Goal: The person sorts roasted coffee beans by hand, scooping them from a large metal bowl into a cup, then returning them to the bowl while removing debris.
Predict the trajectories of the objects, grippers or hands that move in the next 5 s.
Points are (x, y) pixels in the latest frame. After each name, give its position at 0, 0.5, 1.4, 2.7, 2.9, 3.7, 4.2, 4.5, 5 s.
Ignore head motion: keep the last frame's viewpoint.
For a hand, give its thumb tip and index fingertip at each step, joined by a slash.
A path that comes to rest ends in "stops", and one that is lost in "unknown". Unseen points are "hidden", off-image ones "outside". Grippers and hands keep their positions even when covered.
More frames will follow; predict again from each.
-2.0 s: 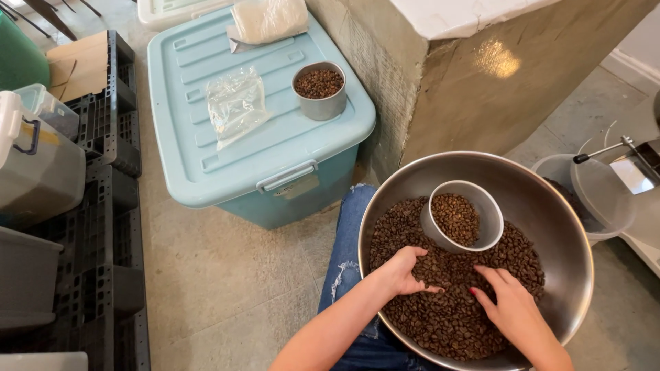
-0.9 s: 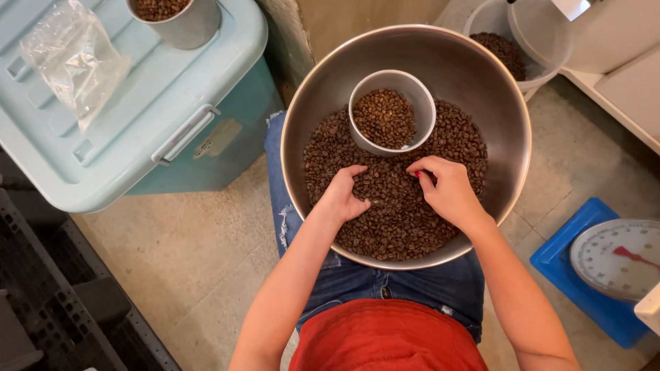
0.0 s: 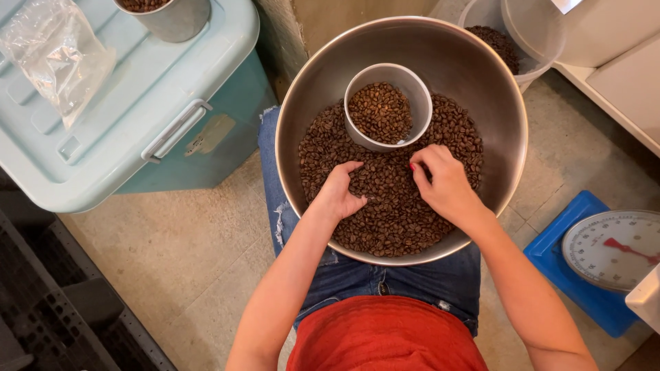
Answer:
right hand: (415, 163)/(412, 163) (389, 183)/(377, 178) (430, 182)/(426, 174) (435, 152)/(425, 159) (422, 159)/(412, 155) (430, 162)/(418, 172) (395, 198)/(384, 192) (391, 193)/(386, 192) (395, 125)/(399, 138)

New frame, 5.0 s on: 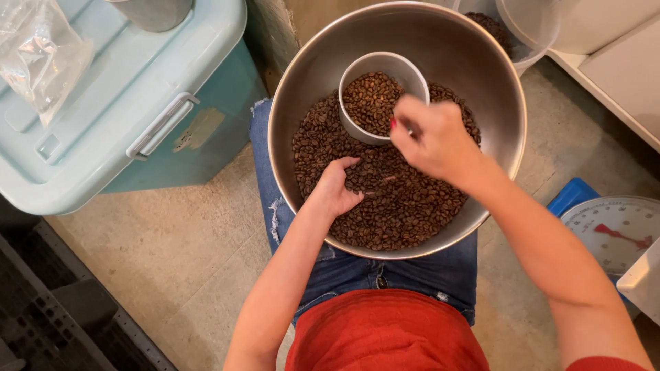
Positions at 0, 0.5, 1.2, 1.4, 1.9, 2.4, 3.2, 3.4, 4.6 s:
handful of roasted coffee beans: (364, 176) (370, 179) (381, 180) (381, 180) (378, 182) stops
left hand: (361, 155)/(371, 158) (368, 145)/(366, 159) (388, 151)/(379, 163) (385, 153)/(378, 163) (380, 156)/(382, 165) (386, 150)/(376, 165) (378, 158)/(382, 166) (377, 158)/(386, 166) (378, 163)/(381, 167)
right hand: (391, 118)/(395, 131) (454, 151)/(435, 140) (433, 197)/(417, 183) (424, 209)/(416, 199) (423, 202)/(418, 200) (404, 190)/(392, 184) (437, 172)/(431, 178) (426, 185)/(413, 194) (451, 162)/(442, 176)

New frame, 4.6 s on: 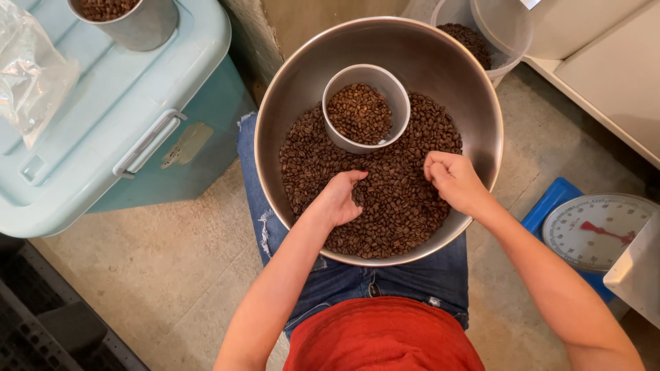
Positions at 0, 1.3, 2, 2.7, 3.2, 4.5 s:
handful of roasted coffee beans: (365, 192) (369, 190) (358, 198) (349, 188) (347, 182) (362, 175)
left hand: (367, 172)/(370, 176) (367, 173)/(374, 176) (353, 180)/(360, 182) (348, 222)/(306, 175) (348, 203)/(334, 182) (340, 201)/(339, 180)
right hand: (437, 169)/(429, 182) (385, 176)/(378, 170) (363, 158)/(355, 156) (379, 204)/(366, 149) (375, 194)/(350, 171) (394, 163)/(367, 144)

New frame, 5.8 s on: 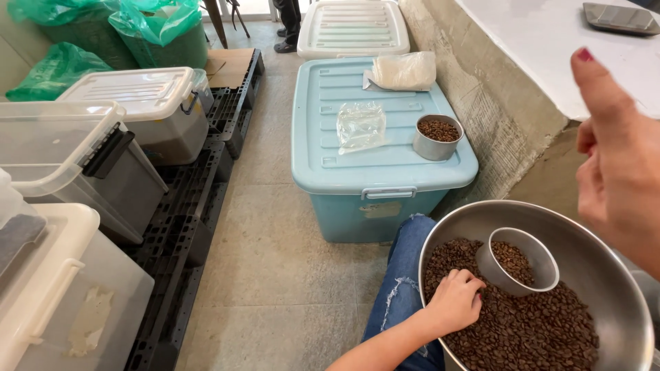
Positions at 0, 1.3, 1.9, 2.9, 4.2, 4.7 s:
right hand: (580, 136)/(576, 48) (593, 197)/(542, 122) (594, 202)/(539, 139) (590, 218)/(530, 169) (540, 266)/(502, 220) (530, 269)/(503, 228)

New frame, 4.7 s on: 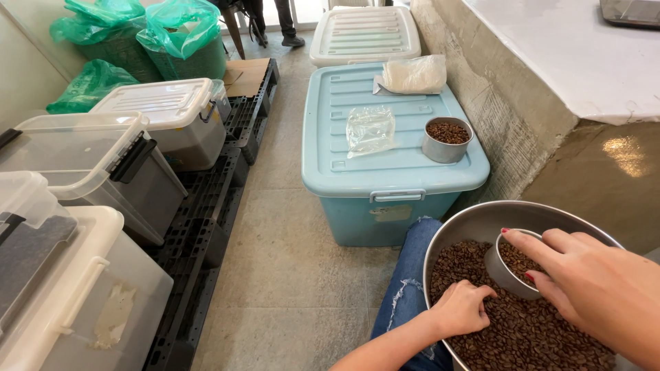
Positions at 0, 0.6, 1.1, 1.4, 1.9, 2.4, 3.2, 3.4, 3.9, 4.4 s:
handful of roasted coffee beans: (509, 315) (509, 315) (509, 315) (509, 315) (505, 310) (494, 307) (498, 305) (494, 309) (492, 310) (481, 314)
left hand: (480, 313)/(492, 299) (479, 316)/(492, 300) (483, 289)/(476, 269) (483, 288)/(472, 279) (518, 278)/(490, 281) (513, 277)/(481, 281) (515, 278)/(485, 280) (511, 280)/(480, 283) (489, 286)/(495, 293) (478, 291)/(485, 300)
right hand: (541, 274)/(512, 232) (542, 293)/(522, 252) (574, 352)/(570, 312) (533, 359)/(541, 313) (535, 345)/(530, 302) (549, 329)/(537, 312) (540, 317)/(531, 313) (567, 284)/(562, 280) (530, 325)/(519, 316) (512, 333)/(508, 328)

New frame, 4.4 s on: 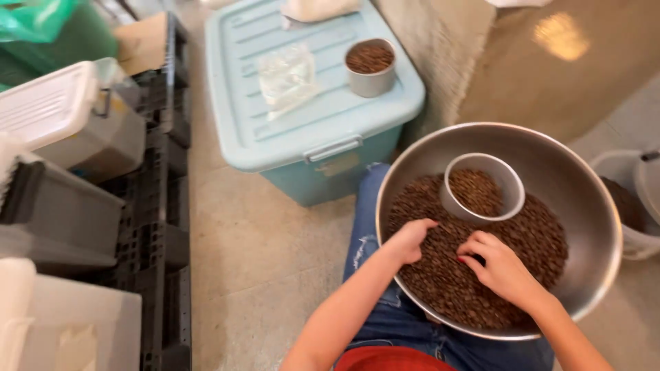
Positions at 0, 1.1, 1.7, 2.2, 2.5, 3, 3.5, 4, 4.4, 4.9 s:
handful of roasted coffee beans: (439, 244) (436, 239) (442, 237) (446, 239) (450, 241) (457, 247) stops
left hand: (433, 223)/(441, 230) (430, 222)/(433, 226) (436, 223)/(443, 229) (440, 229)/(447, 231) (442, 237)/(447, 234) (444, 246)/(449, 238) stops
right hand: (466, 261)/(461, 257) (487, 213)/(482, 203) (462, 237)/(458, 227) (462, 236)/(458, 226) (462, 239)/(458, 229) (473, 239)/(464, 223) (475, 231)/(473, 220) (467, 234)/(467, 224) (468, 241)/(468, 231) (472, 242)/(473, 234)

